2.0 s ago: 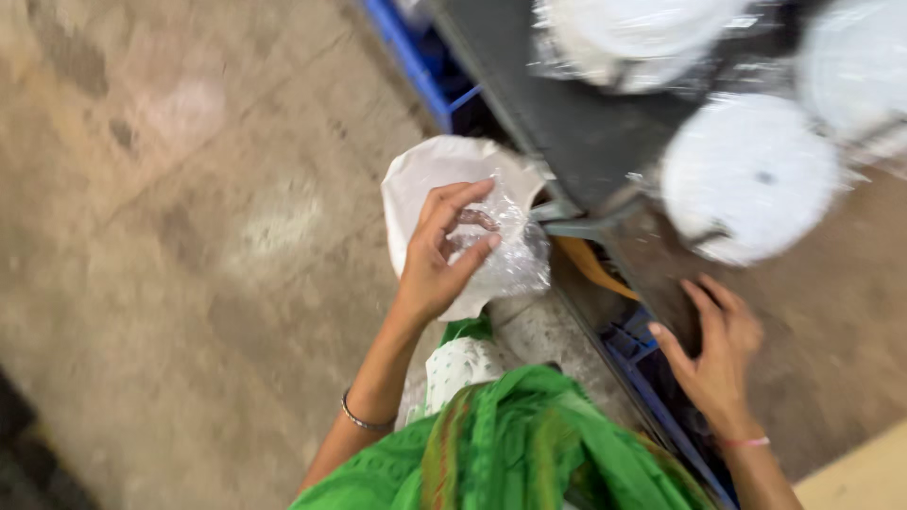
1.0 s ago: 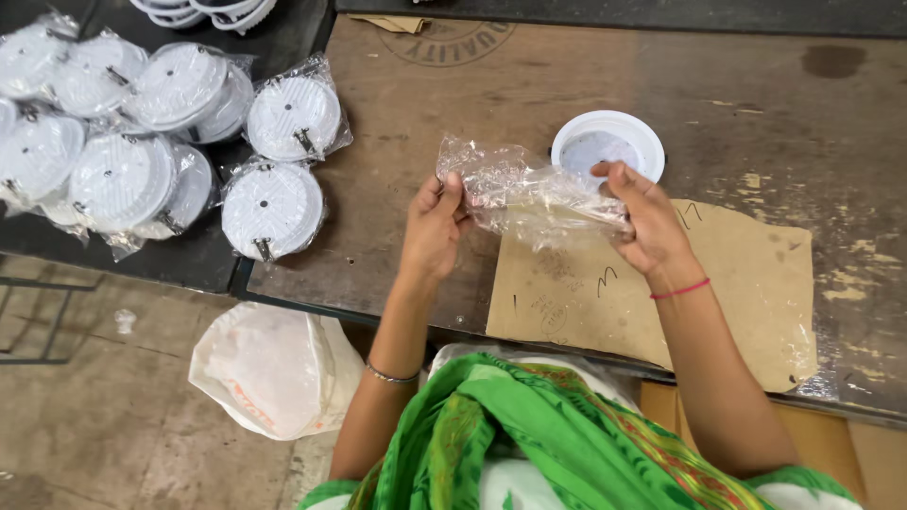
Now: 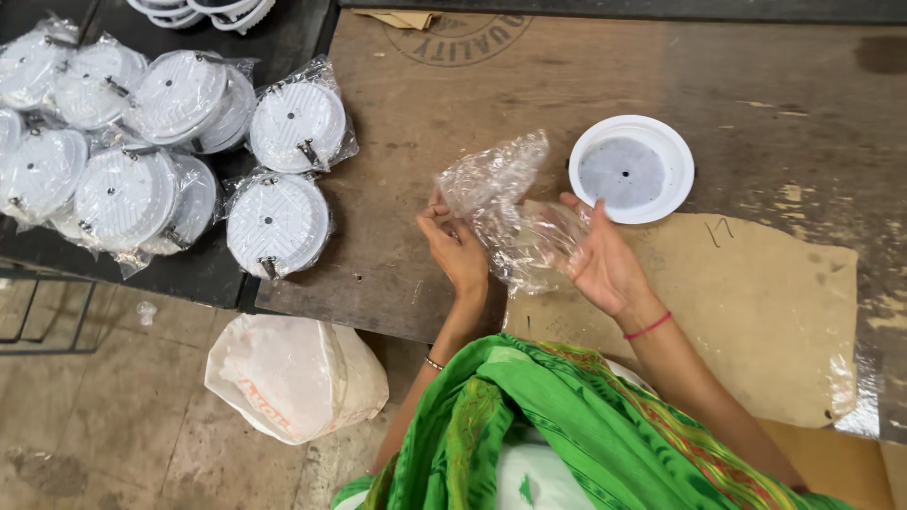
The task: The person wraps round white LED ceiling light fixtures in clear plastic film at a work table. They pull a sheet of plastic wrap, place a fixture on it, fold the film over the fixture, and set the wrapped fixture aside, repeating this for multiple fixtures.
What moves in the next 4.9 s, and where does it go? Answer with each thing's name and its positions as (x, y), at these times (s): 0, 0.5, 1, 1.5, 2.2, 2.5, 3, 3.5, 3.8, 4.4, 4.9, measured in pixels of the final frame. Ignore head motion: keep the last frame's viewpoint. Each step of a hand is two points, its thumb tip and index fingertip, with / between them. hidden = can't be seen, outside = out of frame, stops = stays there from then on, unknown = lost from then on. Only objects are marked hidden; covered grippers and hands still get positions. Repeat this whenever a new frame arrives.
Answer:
clear plastic bag: (507, 213) (511, 200) (496, 214) (457, 215) (512, 222) (489, 206) (464, 204) (464, 210) (458, 209) (457, 209) (498, 200)
round white light fixture: (631, 169) (631, 169) (631, 169) (631, 169) (631, 169) (631, 169) (631, 169) (631, 169) (631, 169) (657, 162) (602, 273)
left hand: (458, 222)/(447, 214) (437, 222)/(422, 212) (506, 124)/(503, 133) (527, 209)/(527, 198) (440, 208)/(387, 198) (410, 213)/(414, 229) (440, 181)/(422, 148) (477, 194)/(453, 154) (503, 214)/(480, 172) (520, 230)/(507, 197) (560, 238)/(567, 204)
right hand: (583, 218)/(561, 203) (603, 220)/(613, 207) (548, 172)/(554, 151) (555, 237)/(539, 212) (478, 207)/(482, 170) (470, 228)/(491, 177) (472, 262)/(485, 187) (500, 276)/(524, 197) (555, 247)/(553, 217) (679, 207)/(686, 194) (655, 232)/(631, 241)

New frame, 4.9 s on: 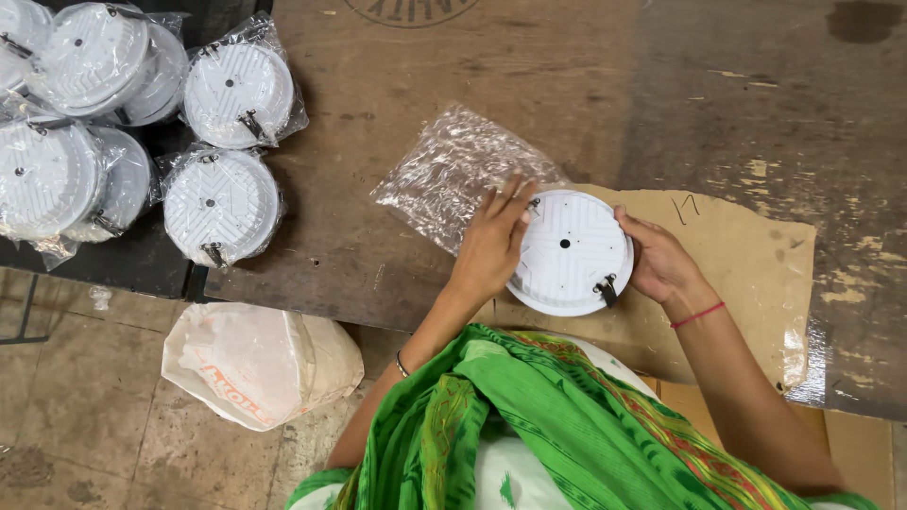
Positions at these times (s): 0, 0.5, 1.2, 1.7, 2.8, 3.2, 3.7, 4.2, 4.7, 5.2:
clear plastic bag: (461, 177) (484, 166) (502, 170) (505, 173) (559, 232) (550, 240) (539, 249) (538, 254) (545, 249) (547, 253)
round white light fixture: (568, 252) (559, 234) (503, 167) (505, 169) (547, 275) (536, 282) (526, 280) (529, 276) (536, 277) (538, 278)
left hand: (525, 217)/(533, 181) (545, 220)/(552, 190) (543, 276)/(520, 194) (509, 226)/(555, 200) (519, 193)/(534, 190) (499, 161)/(513, 155) (525, 194)/(513, 178) (496, 179)/(497, 162) (505, 246)/(517, 228) (518, 248)/(525, 228)
right hand: (622, 209)/(599, 218) (591, 266)/(582, 232) (554, 195)/(553, 188) (554, 212)/(548, 195) (585, 204)/(560, 200) (533, 213)/(502, 200) (526, 218)/(497, 212) (560, 218)/(525, 204) (576, 211)/(550, 200) (579, 237)/(560, 213)

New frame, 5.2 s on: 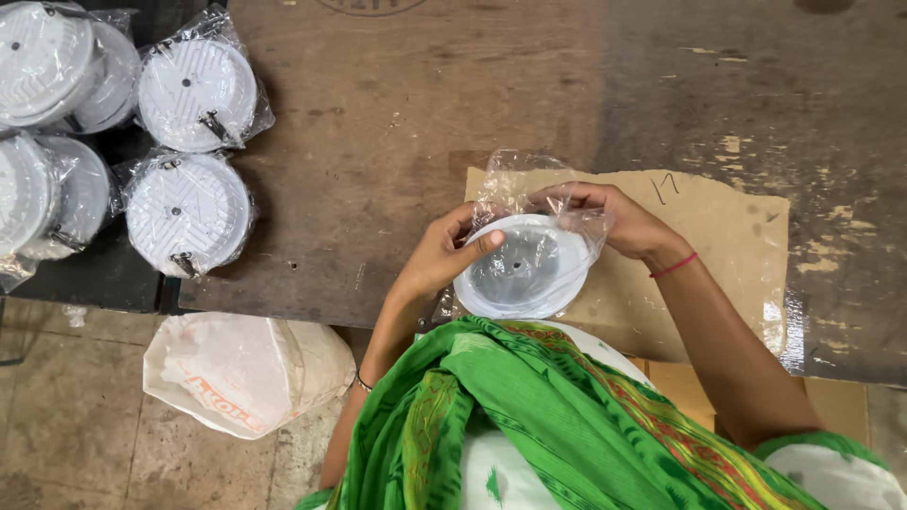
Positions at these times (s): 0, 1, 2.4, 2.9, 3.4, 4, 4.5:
clear plastic bag: (529, 241) (512, 261) (521, 272) (534, 270) (520, 267) (536, 274) (519, 275)
round white light fixture: (522, 266) (515, 282) (519, 283) (530, 283) (516, 280) (532, 279) (520, 281)
left hand: (499, 238)/(505, 217) (480, 231)/(478, 222) (504, 236)/(525, 224) (534, 253)/(517, 238) (516, 220)/(523, 210) (535, 263)/(533, 228) (524, 231)/(520, 225)
right hand: (560, 223)/(540, 199) (523, 238)/(499, 217) (540, 231)/(541, 212) (535, 231)/(534, 211) (533, 233)/(529, 211) (548, 228)/(536, 210) (534, 227)/(532, 220)

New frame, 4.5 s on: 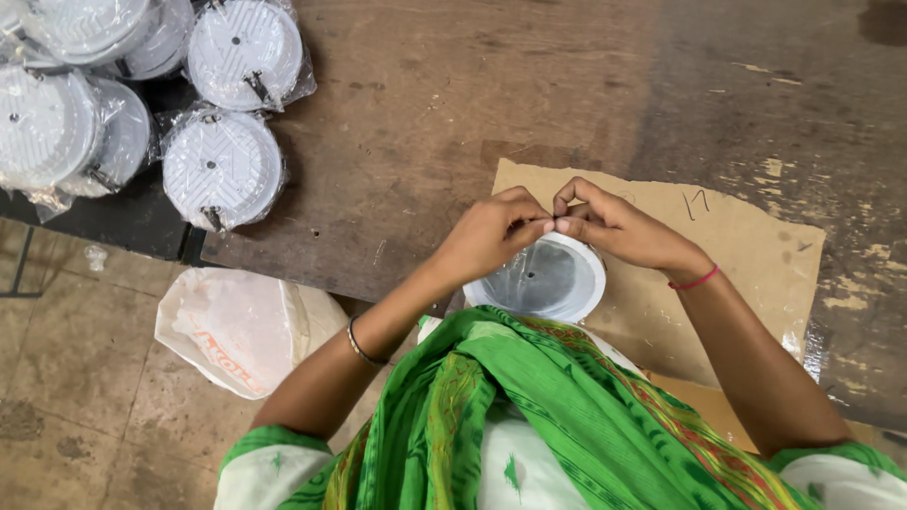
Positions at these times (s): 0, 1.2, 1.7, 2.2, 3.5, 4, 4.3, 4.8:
clear plastic bag: (536, 273) (543, 257) (404, 129) (221, 97) (233, 126) stops
round white light fixture: (536, 279) (545, 261) (412, 129) (221, 95) (232, 126) stops
stack of two white light fixtures: hidden outside outside outside outside outside outside (689, 133)
left hand: (550, 228)/(547, 221) (506, 160)/(505, 154) (244, 221)/(211, 232) (254, 201)/(238, 195) (174, 200)/(154, 200) unknown
right hand: (560, 226)/(559, 218) (577, 209)/(597, 191) (482, 125)/(471, 112) (281, 65)/(291, 52) outside outside outside (718, 154)/(736, 164)

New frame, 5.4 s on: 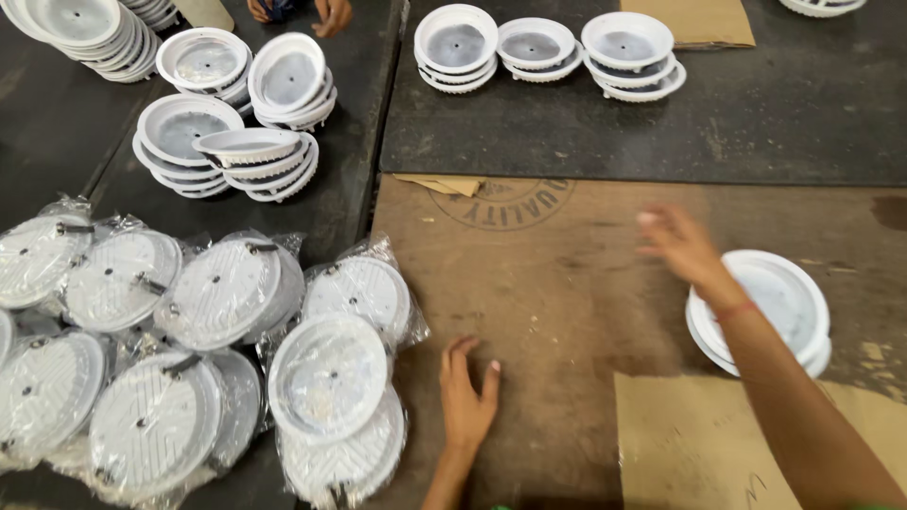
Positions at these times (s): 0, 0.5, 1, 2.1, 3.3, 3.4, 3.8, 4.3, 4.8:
stack of three white light fixtures: (456, 47) (456, 47) (459, 51) (581, 333) (586, 345) (585, 352) (591, 356) (594, 355) (587, 347)
stack of three white light fixtures: (631, 54) (631, 54) (631, 54) (631, 54) (631, 54) (631, 54) (632, 54) (646, 53) (638, 113)
left hand: (493, 365)/(476, 341) (508, 380)/(496, 370) (520, 400)/(518, 391) (545, 368)/(512, 323) (543, 385)/(510, 337) (541, 390)/(509, 343) (535, 383)/(510, 343) (536, 381)/(514, 343) (538, 389)/(512, 347)
right hand: (651, 222)/(651, 216) (472, 54)/(483, 73) (471, 66)/(473, 69) (621, 231)/(627, 213) (649, 82)/(657, 105) (651, 62)/(669, 91) (639, 59)/(689, 78) (654, 82)/(655, 81) (664, 141)/(661, 129)

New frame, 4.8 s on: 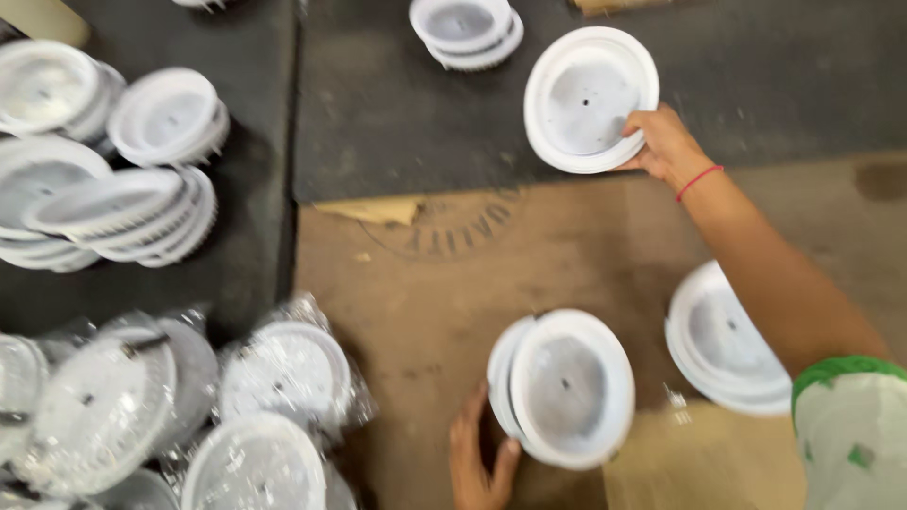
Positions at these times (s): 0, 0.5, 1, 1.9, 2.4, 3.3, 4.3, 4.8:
stack of three white light fixtures: (563, 387) (560, 382) (559, 383) (577, 360) (579, 383) (561, 367) hidden hidden
stack of three white light fixtures: (591, 99) (598, 230) (662, 221) (652, 221) (652, 221) (652, 221) hidden hidden
stack of two white light fixtures: (465, 28) (465, 28) (465, 28) (462, 23) (464, 79) (505, 268) hidden hidden
left hand: (514, 439)/(479, 393) (508, 429)/(476, 383) (508, 431)/(478, 384) (511, 408)/(476, 369) (535, 430)/(496, 385) (494, 419)/(456, 382) outside outside
right hand: (623, 124)/(618, 108) (637, 228)/(618, 208) (700, 215)/(682, 188) (478, 25)/(514, 25) (506, 88)/(511, 59) (554, 247)/(549, 185) outside outside/(472, 498)

